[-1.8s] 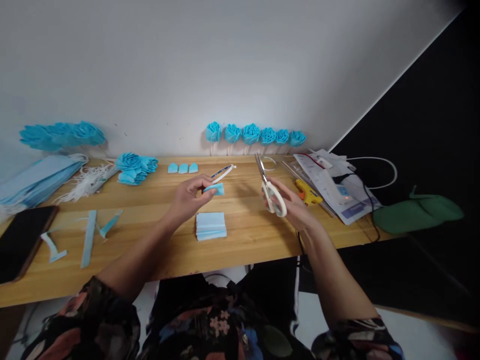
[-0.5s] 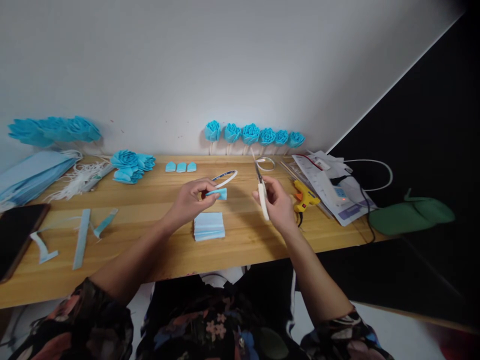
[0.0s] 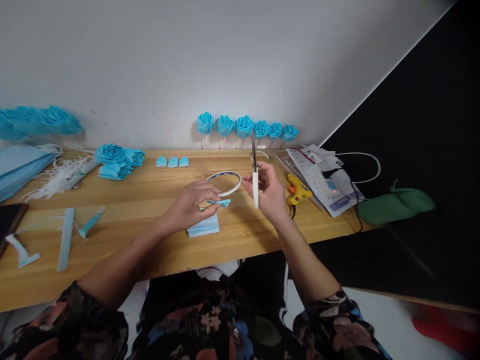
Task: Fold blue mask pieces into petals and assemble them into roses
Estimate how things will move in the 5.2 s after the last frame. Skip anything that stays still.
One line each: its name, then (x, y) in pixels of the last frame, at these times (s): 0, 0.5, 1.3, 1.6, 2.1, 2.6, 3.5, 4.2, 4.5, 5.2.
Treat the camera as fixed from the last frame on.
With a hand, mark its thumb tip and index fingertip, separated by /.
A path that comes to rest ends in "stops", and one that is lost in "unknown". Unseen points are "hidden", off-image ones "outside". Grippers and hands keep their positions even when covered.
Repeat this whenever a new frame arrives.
white-handled scissors: (255, 176) (263, 171) (250, 190) (250, 189) (263, 180) (263, 176) (256, 192) (255, 193) (259, 187) (248, 205)
thin white tape roll: (223, 184) (224, 183) (223, 180) (222, 179) (224, 181) (230, 190) (220, 174) (225, 180) (214, 170) (222, 174)
small folded blue mask piece: (221, 203) (218, 200) (217, 197) (217, 198) (217, 200) (222, 209) (209, 192) (215, 201) (207, 184) (204, 186)
left hand: (220, 202)/(221, 205) (217, 200)/(217, 204) (217, 197)/(217, 200) (217, 198)/(218, 200) (217, 199)/(218, 203) (222, 210)/(222, 213) (210, 193)/(207, 197) (215, 202)/(215, 203) (210, 187)/(206, 190) (206, 185)/(202, 191)
right hand: (240, 183)/(251, 165) (253, 175)/(259, 162) (240, 195)/(245, 183) (241, 195)/(246, 185) (248, 186)/(257, 174) (244, 183)/(255, 167) (244, 198)/(248, 184) (241, 198)/(246, 189) (250, 194)/(254, 180) (236, 172)/(226, 177)

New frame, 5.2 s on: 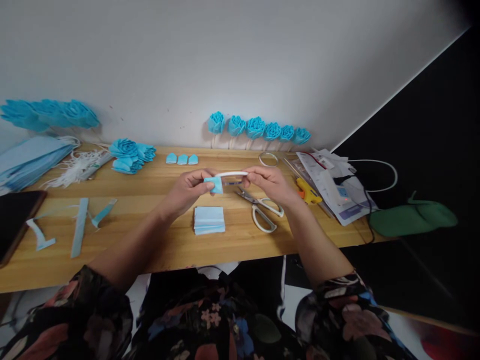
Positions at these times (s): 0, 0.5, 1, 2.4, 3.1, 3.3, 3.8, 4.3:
thin white tape roll: (232, 174) (251, 171) stops
small folded blue mask piece: (214, 185) (210, 174) (217, 183) (218, 184) (219, 189) stops
left hand: (216, 184)/(211, 189) (212, 173)/(207, 180) (219, 182)/(211, 189) (219, 184)/(214, 189) stops
right hand: (247, 173)/(235, 177) (242, 179)/(237, 176) (225, 182)/(227, 186) (250, 186)/(249, 188) (232, 188)/(226, 188) (231, 190)/(225, 190) (231, 190)/(224, 190) (229, 192)/(221, 191)

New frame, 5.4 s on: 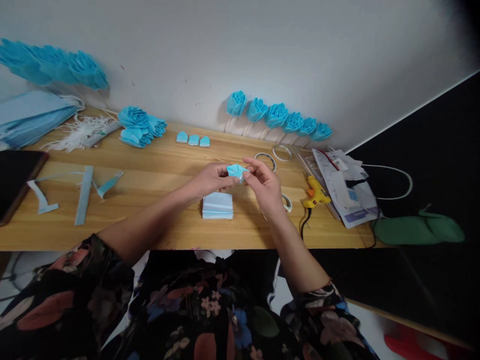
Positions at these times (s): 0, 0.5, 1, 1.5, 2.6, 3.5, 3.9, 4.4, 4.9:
left hand: (241, 180)/(236, 180) (233, 171)/(229, 173) (234, 170)/(228, 173) (235, 168)/(229, 175) (239, 173)/(233, 180) (241, 175)/(235, 180) (235, 173)/(229, 177) (235, 174)/(227, 180) unknown
right hand: (244, 173)/(242, 160) (267, 172)/(264, 164) (257, 183)/(254, 185) (261, 180)/(258, 183) (246, 181)/(239, 180) (237, 177)/(241, 160) (242, 174)/(240, 162) (241, 171)/(240, 162) (254, 170)/(253, 158)

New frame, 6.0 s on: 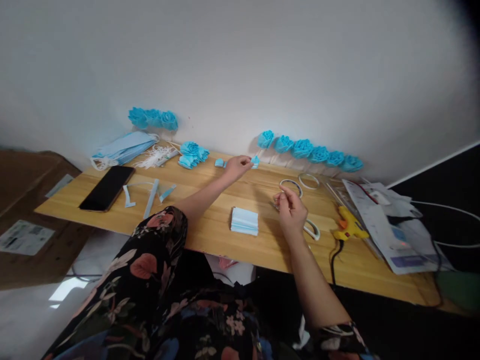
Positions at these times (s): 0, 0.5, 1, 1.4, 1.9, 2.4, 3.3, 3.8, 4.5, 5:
small folded blue mask piece: (255, 161) (253, 178) (256, 179) (264, 186) (268, 193) (267, 193) (266, 191) (267, 190) (267, 192) (263, 193)
left hand: (251, 165)/(249, 169) (251, 180)/(247, 183) (254, 181)/(251, 184) (264, 186)/(259, 191) (266, 192)/(260, 197) (267, 192)/(261, 197) (266, 189)/(263, 194) (267, 188)/(263, 193) (266, 188)/(262, 195) (265, 196)/(259, 198)
right hand: (283, 195)/(279, 187) (285, 207)/(280, 204) (281, 207)/(277, 207) (292, 188)/(288, 189) (276, 195)/(272, 192) (275, 194)/(272, 192) (274, 194)/(268, 190) (276, 195)/(270, 186) (278, 191)/(272, 189) (276, 193)/(272, 191)

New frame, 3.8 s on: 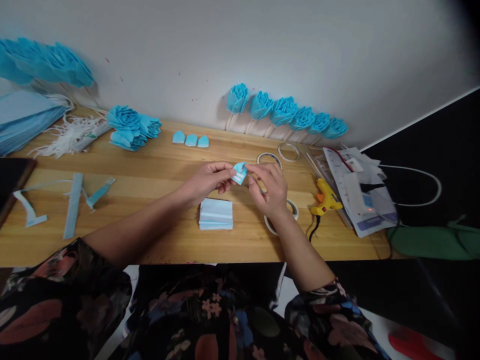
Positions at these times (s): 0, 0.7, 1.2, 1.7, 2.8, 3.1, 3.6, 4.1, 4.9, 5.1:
white-handled scissors: (270, 217) (270, 217) (270, 217) (270, 217) (270, 217) (270, 217) (270, 217) (266, 207) (289, 198) (289, 198)
small folded blue mask piece: (239, 174) (240, 177) (236, 177) (236, 178) (240, 176) (241, 176) (239, 175) (191, 130) (229, 158) (231, 160)
left hand: (239, 172)/(235, 177) (238, 171)/(235, 180) (238, 181)/(230, 185) (239, 180)/(232, 185) (236, 178)/(231, 182) (237, 178)/(232, 183) (234, 174)/(230, 179) (187, 132)/(187, 141) (228, 159)/(224, 164) (228, 162)/(224, 167)
right hand: (251, 180)/(244, 169) (254, 174)/(246, 171) (251, 176)/(246, 175) (246, 181)/(238, 178) (243, 179)/(242, 160) (241, 181)/(239, 161) (244, 178)/(243, 160) (270, 214)/(269, 200) (226, 165)/(227, 157) (227, 167)/(230, 169)

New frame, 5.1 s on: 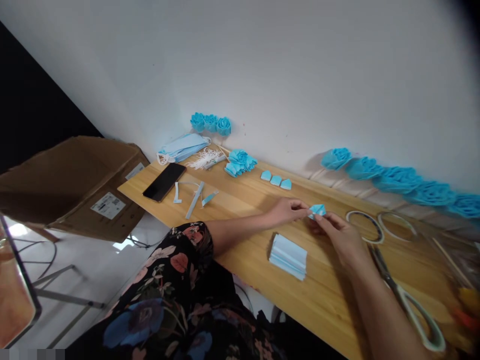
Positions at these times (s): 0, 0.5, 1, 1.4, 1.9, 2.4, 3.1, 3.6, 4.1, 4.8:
small folded blue mask piece: (317, 211) (318, 213) (318, 213) (317, 211) (316, 213) (309, 222) (310, 220) (311, 221) (311, 224) (310, 216)
left hand: (315, 212)/(308, 215) (314, 214)/(309, 217) (313, 214)/(306, 215) (314, 213)/(306, 215) (315, 214)/(305, 216) (319, 217)/(309, 217) (317, 211)/(307, 214) (317, 220)/(307, 218) (315, 221)/(307, 220) (309, 211)/(302, 213)
right hand: (312, 216)/(312, 218) (314, 217)/(311, 222) (314, 218)/(312, 224) (316, 218)/(317, 225) (322, 217)/(316, 218) (311, 221)/(312, 227) (315, 219)/(313, 224) (316, 220)/(313, 224) (312, 221)/(314, 227) (322, 218)/(313, 220)

